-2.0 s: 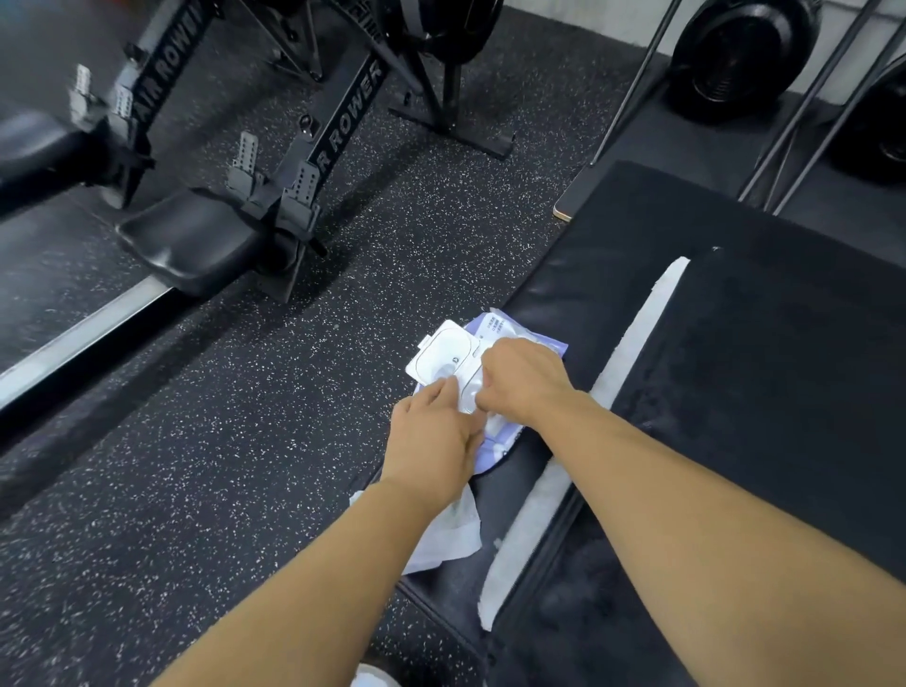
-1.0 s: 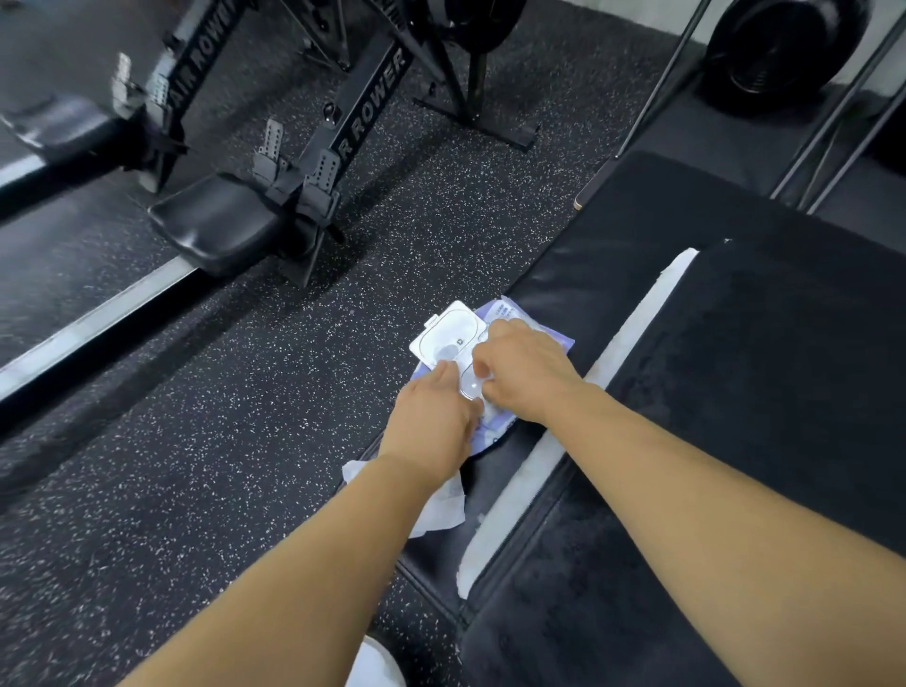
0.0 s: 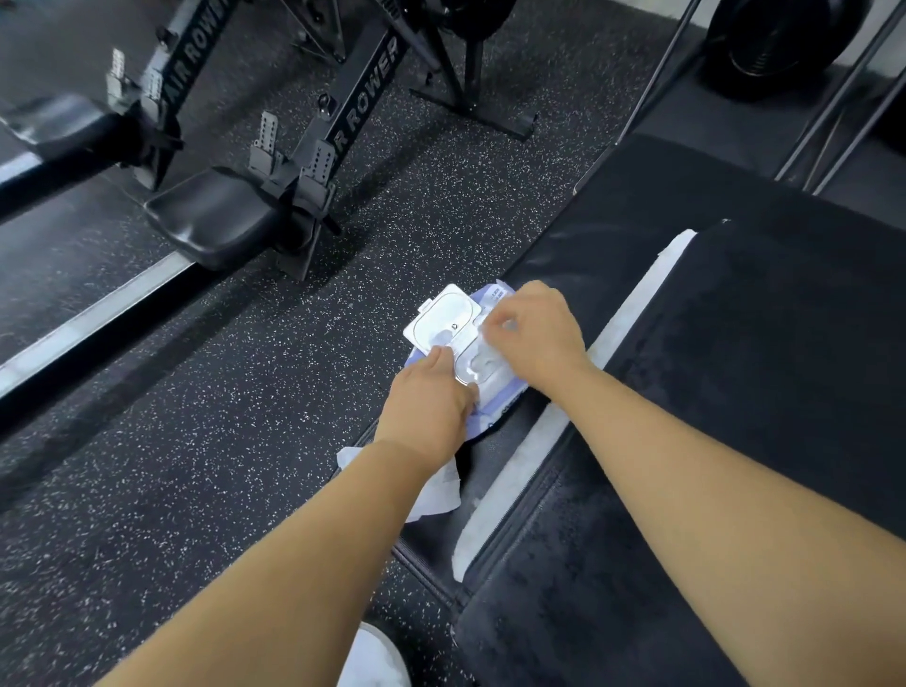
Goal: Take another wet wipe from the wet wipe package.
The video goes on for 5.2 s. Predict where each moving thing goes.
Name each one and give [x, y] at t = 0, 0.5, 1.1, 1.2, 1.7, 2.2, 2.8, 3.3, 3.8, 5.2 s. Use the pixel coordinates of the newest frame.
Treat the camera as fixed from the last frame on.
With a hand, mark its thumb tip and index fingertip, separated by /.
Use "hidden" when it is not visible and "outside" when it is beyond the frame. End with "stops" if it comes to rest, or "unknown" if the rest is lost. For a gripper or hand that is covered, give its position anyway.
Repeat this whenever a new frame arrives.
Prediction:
white wet wipe: hidden [493, 348] [501, 325] [511, 315] [589, 307] [655, 356] [746, 503] [761, 588] outside outside
left hand: [470, 388]/[473, 393] [468, 403]/[485, 381] [471, 402]/[485, 375] [469, 406]/[490, 396] [510, 335]/[516, 320] [625, 345]/[619, 343] [684, 510]/[669, 442] [677, 553]/[704, 572] outside outside
right hand: [497, 318]/[493, 327] [505, 330]/[527, 341] [517, 277]/[529, 304] [535, 263]/[539, 293] [613, 219]/[612, 229] [725, 295]/[710, 286] [828, 518]/[798, 429] [865, 597]/[871, 631] outside outside

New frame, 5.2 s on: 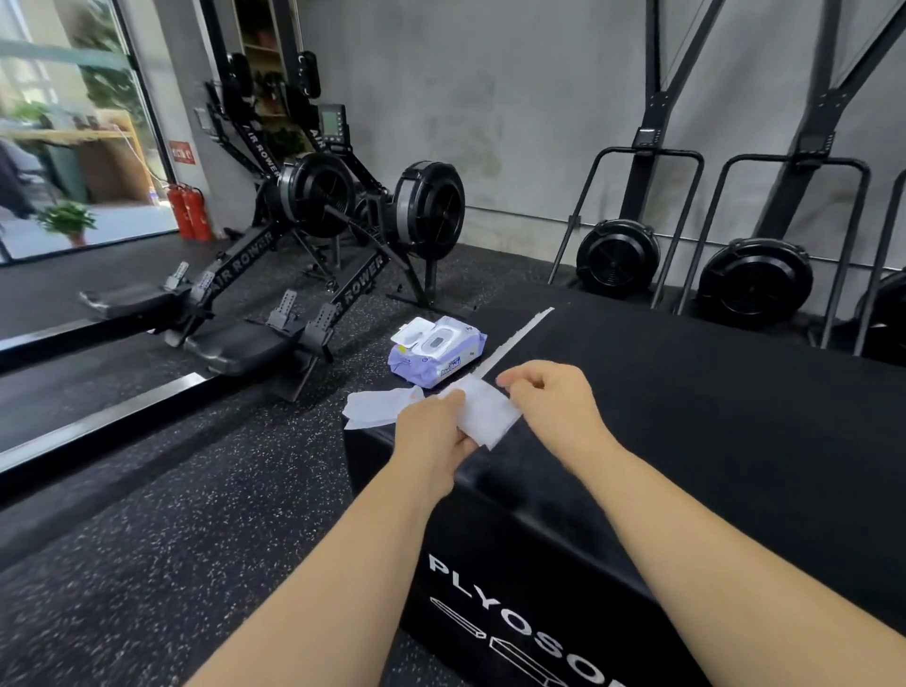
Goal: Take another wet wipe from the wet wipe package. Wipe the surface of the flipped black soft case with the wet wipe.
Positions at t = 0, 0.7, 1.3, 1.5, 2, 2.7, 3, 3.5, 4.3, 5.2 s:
white wet wipe: [483, 409] [455, 447] [441, 450] [433, 447] [462, 472] [475, 428] [467, 430] [471, 408] [476, 411] [486, 398]
left hand: [460, 399]/[458, 393] [433, 438]/[428, 441] [412, 451]/[418, 445] [406, 455]/[416, 444] [410, 459]/[424, 447] [440, 450]/[439, 427] [447, 453]/[431, 457] [449, 451]/[431, 460] [447, 451]/[434, 453] [485, 426]/[473, 417]
right hand: [514, 385]/[492, 382] [478, 427]/[477, 432] [446, 441]/[452, 445] [445, 434]/[439, 438] [472, 457]/[466, 460] [482, 418]/[481, 416] [475, 421]/[475, 420] [479, 395]/[473, 394] [482, 400]/[477, 398] [493, 390]/[486, 390]

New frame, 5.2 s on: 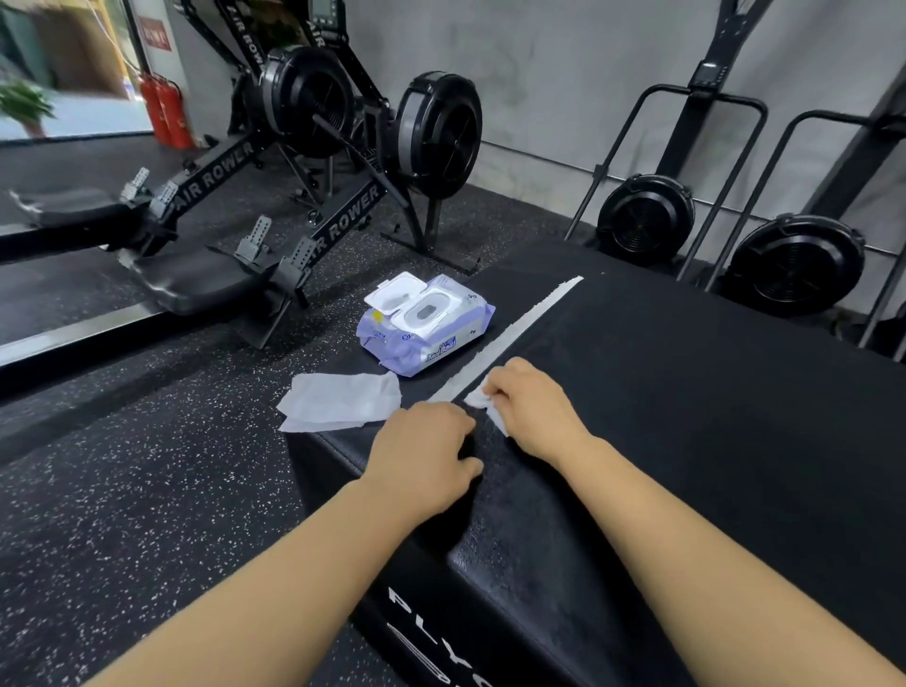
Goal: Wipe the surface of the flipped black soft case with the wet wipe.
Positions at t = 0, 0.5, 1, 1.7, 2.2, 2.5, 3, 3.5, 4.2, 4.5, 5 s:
white wet wipe: [486, 404] [493, 393] [501, 381] [489, 414] [543, 337] [537, 353] [531, 389] [560, 319] [543, 336] [582, 307] [553, 329]
left hand: [482, 457]/[465, 436] [488, 462]/[478, 432] [487, 460]/[477, 428] [489, 457]/[477, 434] [499, 421]/[469, 418] [524, 406]/[517, 395] [523, 417]/[515, 404] [537, 359]/[531, 356] [545, 361]/[536, 359] [543, 366]/[535, 365] [562, 338]/[554, 343]
right hand: [497, 393]/[486, 392] [503, 388]/[496, 385] [513, 368]/[500, 364] [502, 408]/[490, 407] [560, 331]/[547, 331] [550, 348]/[542, 352] [544, 378]/[526, 379] [572, 311]/[561, 311] [550, 331]/[547, 332] [594, 298]/[583, 301] [566, 331]/[550, 325]

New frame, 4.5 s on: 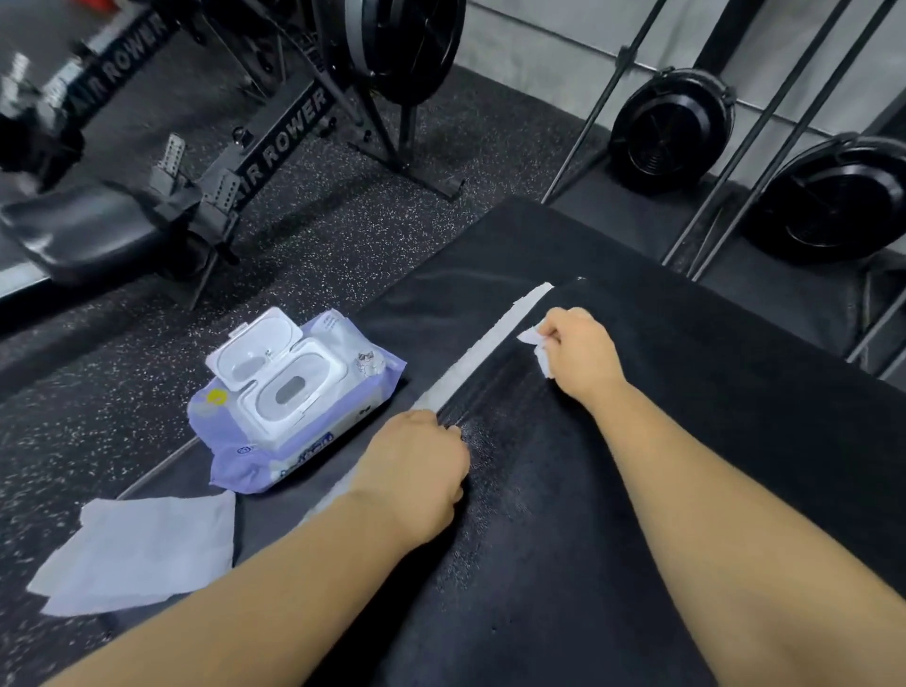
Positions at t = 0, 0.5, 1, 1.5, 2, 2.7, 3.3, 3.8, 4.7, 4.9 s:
white wet wipe: [538, 346] [485, 396] [551, 318] [516, 346] [568, 296] [597, 290] [653, 326] [580, 319] [635, 344] [570, 343]
left hand: [459, 468]/[451, 456] [483, 441]/[475, 440] [505, 427]/[514, 380] [504, 419]/[520, 377] [501, 423]/[529, 361] stops
right hand: [555, 337]/[542, 334] [502, 403]/[484, 387] [570, 314]/[556, 305] [527, 348]/[519, 341] [578, 308]/[567, 307] [616, 304]/[607, 295] [665, 343]/[658, 324] [586, 342]/[573, 321] [639, 364]/[632, 342] [576, 370]/[563, 348]

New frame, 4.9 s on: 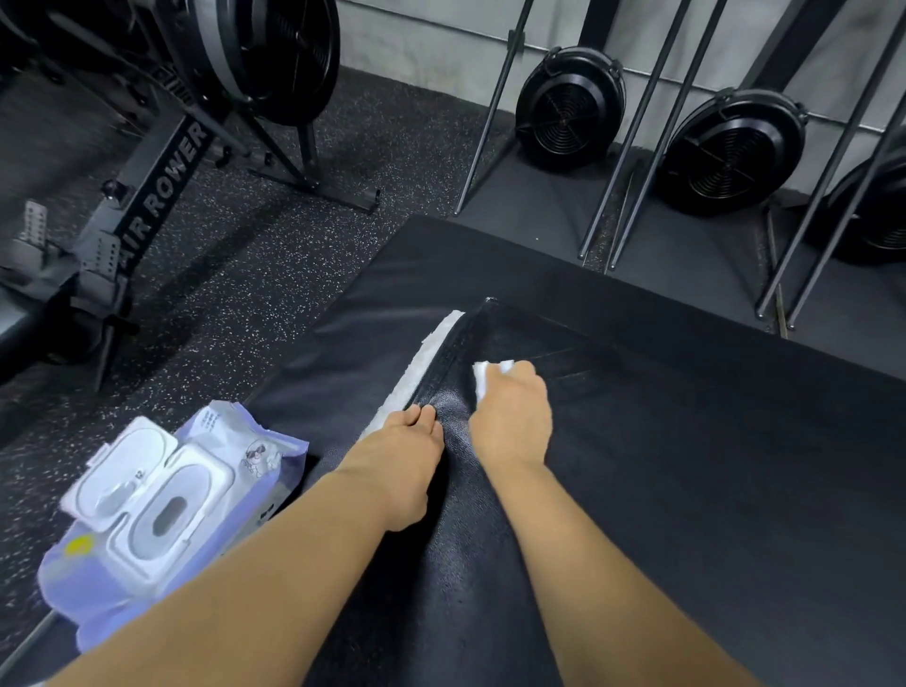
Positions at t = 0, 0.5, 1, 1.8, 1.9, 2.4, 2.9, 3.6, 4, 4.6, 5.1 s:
white wet wipe: [487, 374] [562, 372] [459, 414] [501, 431] [457, 444] [517, 447] [478, 464] [552, 460] [410, 526] [529, 512] [342, 667]
left hand: [420, 479]/[442, 404] [422, 481]/[442, 402] [410, 496]/[441, 420] [372, 583]/[412, 482] [374, 584]/[411, 481] [375, 579]/[414, 482] [380, 580]/[411, 486] [376, 586]/[401, 502] [357, 593]/[399, 501] outside/[363, 587] outside
right hand: [497, 401]/[481, 380] [577, 391]/[562, 363] [471, 438]/[456, 415] [509, 462]/[503, 432] [468, 482]/[457, 442] [535, 473]/[515, 430] [493, 494]/[479, 462] [573, 482]/[551, 452] [426, 557]/[414, 524] [550, 534]/[553, 507] outside/[339, 649]

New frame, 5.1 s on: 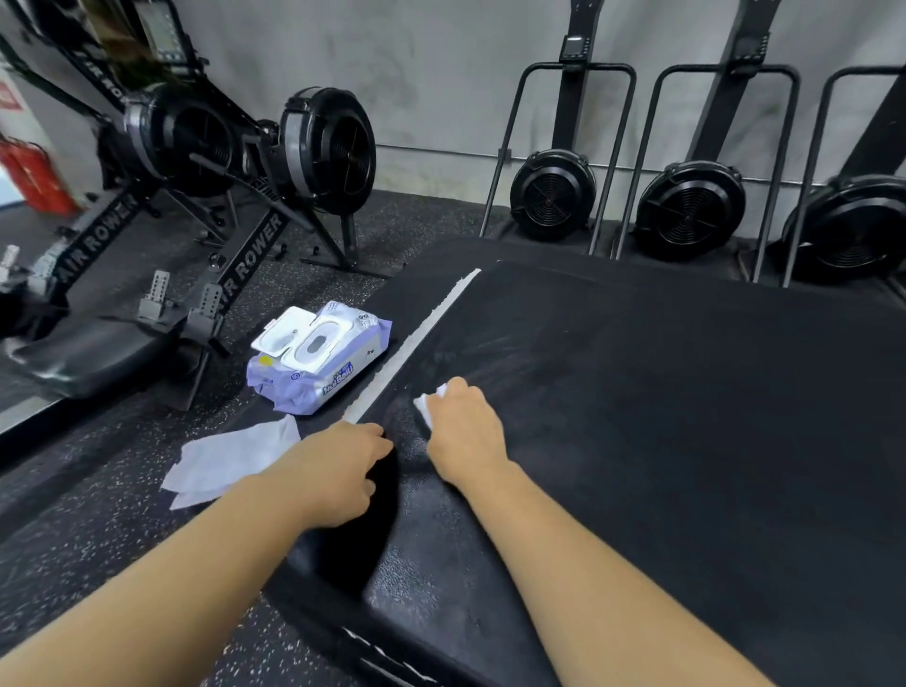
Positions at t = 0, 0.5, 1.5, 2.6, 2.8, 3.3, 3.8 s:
white wet wipe: [428, 404] [521, 373] [499, 393] [525, 417] [491, 430] [380, 491] [483, 450]
left hand: [365, 479]/[378, 455] [373, 479]/[401, 426] [374, 480]/[398, 425] [337, 529]/[371, 469] stops
right hand: [441, 424]/[424, 399] [538, 381]/[528, 368] [515, 400]/[515, 390] [543, 423]/[529, 419] [501, 440]/[486, 430] [396, 511]/[385, 488] [498, 464]/[482, 445]

